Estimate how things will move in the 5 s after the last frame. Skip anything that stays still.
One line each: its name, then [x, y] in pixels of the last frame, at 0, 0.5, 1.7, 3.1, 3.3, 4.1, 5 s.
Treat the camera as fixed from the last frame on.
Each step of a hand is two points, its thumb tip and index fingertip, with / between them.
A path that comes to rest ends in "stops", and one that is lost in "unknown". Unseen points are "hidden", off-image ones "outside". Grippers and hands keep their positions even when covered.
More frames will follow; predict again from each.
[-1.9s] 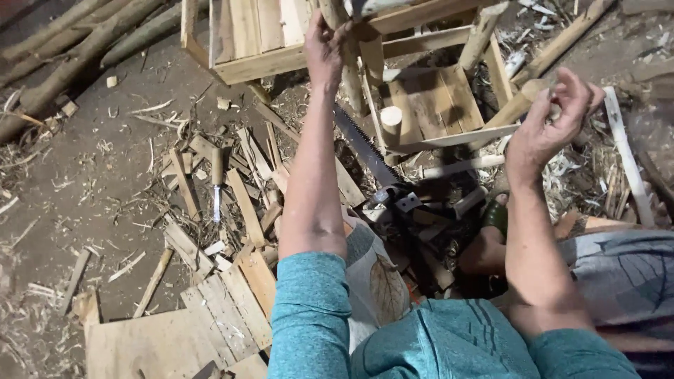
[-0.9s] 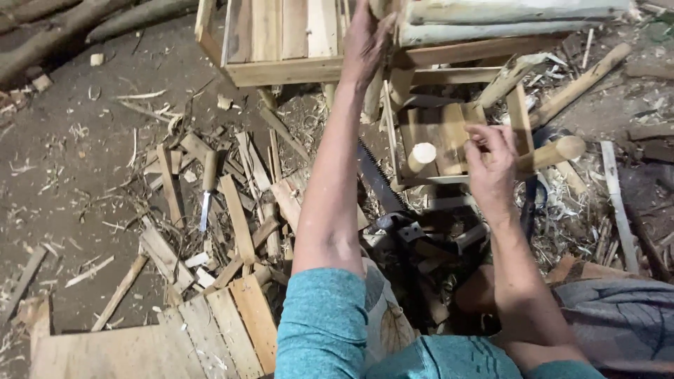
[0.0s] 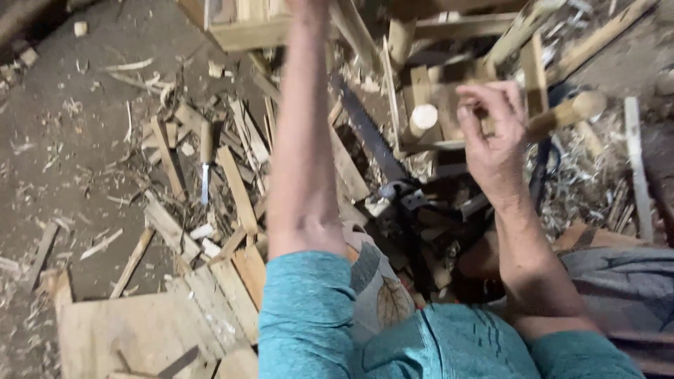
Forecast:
pale peeled wooden pole: [263, 105] [162, 165] [244, 213] [247, 218] [246, 214] [244, 220] [253, 205]
flat grey-brown wooden slat: hidden [356, 240] [351, 198] hidden hidden hidden [374, 248]
short pale wooden slat: [247, 132] [247, 132] [247, 132] [247, 132] [226, 138] [317, 158] [332, 188]
short tan wooden slat: hidden hidden [241, 140] [241, 140] [231, 132] [332, 155] [426, 192]
right hand: [458, 107]/[455, 92] [351, 201]/[343, 194] [352, 195]/[357, 194] [254, 161]/[254, 156] [239, 165]/[246, 146] [323, 183]/[325, 165] [336, 191]/[341, 178]

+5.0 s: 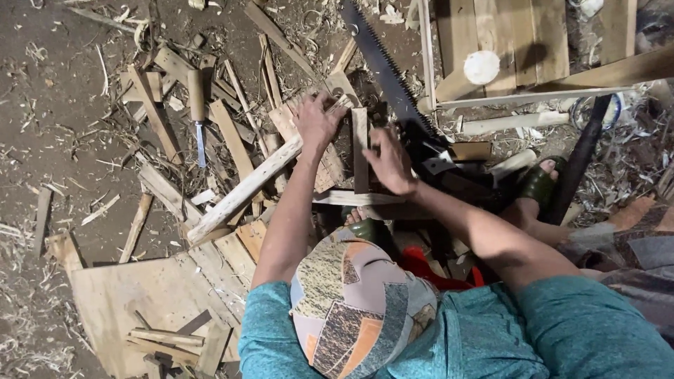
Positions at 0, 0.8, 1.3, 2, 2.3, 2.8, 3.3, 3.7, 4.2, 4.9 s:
dark claw hammer: hidden hidden hidden hidden hidden [431, 184] [432, 178] [440, 179] [433, 176] [525, 159]
short pale wooden slat: [360, 149] [359, 163] [348, 125] [349, 121] [351, 119] [356, 121] stops
left hand: [347, 112]/[335, 103] [345, 114]/[335, 106] [340, 115]/[337, 107] [344, 123]/[339, 108] [337, 128]/[333, 109] [329, 122]/[330, 107] stops
right hand: [363, 152]/[370, 136] [366, 134]/[370, 123] [346, 123]/[350, 117] [349, 118]/[354, 114] [347, 119]/[352, 114] [424, 162]/[427, 142] [403, 176]/[412, 159] [417, 182]/[417, 154] [419, 176]/[422, 166] [506, 162]/[522, 160]

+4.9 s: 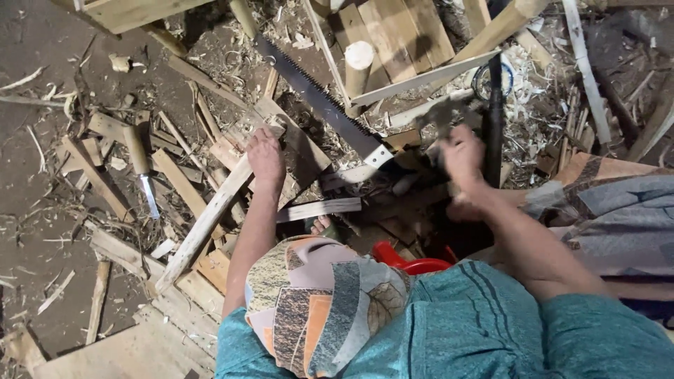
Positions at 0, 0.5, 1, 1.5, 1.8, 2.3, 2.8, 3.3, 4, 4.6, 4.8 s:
hand saw with black handle: [337, 118] [337, 118] [337, 118] [337, 118] [335, 122] [343, 124] [321, 149] [312, 156] [303, 146] [306, 152] [299, 142]
dark claw hammer: [451, 137] [570, 79] [532, 131] [527, 124] stops
left hand: [267, 142]/[266, 132] [261, 149]/[259, 124] [261, 154]/[257, 127] [266, 145]/[262, 132] [264, 144]/[260, 133] [265, 144]/[260, 128] [260, 143]/[256, 129] [257, 140]/[256, 131] stops
right hand: [436, 144]/[448, 139] [616, 15]/[626, 11] [543, 103]/[553, 104] [411, 146]/[410, 127] [397, 189]/[385, 149] [395, 176]/[398, 153] [373, 198]/[374, 182] [369, 204]/[368, 186] [364, 197]/[363, 178] [358, 201]/[361, 184] [348, 190]/[352, 177]

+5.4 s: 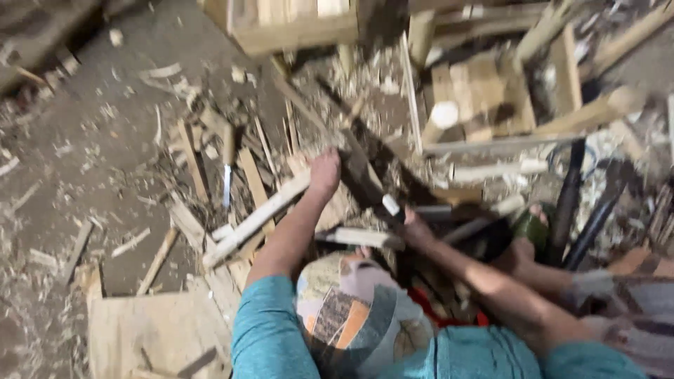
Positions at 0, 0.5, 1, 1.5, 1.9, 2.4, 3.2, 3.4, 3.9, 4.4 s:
hand saw with black handle: [360, 174] [359, 169] [359, 173] [358, 175] [352, 163] [353, 158] [356, 160] [364, 174] [354, 159] [352, 158]
left hand: [331, 157]/[332, 154] [326, 157]/[326, 153] [326, 156]/[327, 152] [327, 154]/[325, 148] [330, 151]/[329, 146] [330, 151]/[330, 147] [328, 147]/[328, 143] [329, 147]/[329, 143] [329, 147]/[330, 145] [321, 140]/[320, 138]
right hand: [388, 219]/[396, 208] [390, 211]/[394, 198] [387, 214]/[390, 203] [384, 214]/[388, 202] [380, 203]/[383, 193] [377, 201]/[381, 188] [379, 205]/[385, 193] [390, 218]/[397, 202] [373, 205]/[381, 192] [383, 202]/[386, 191]

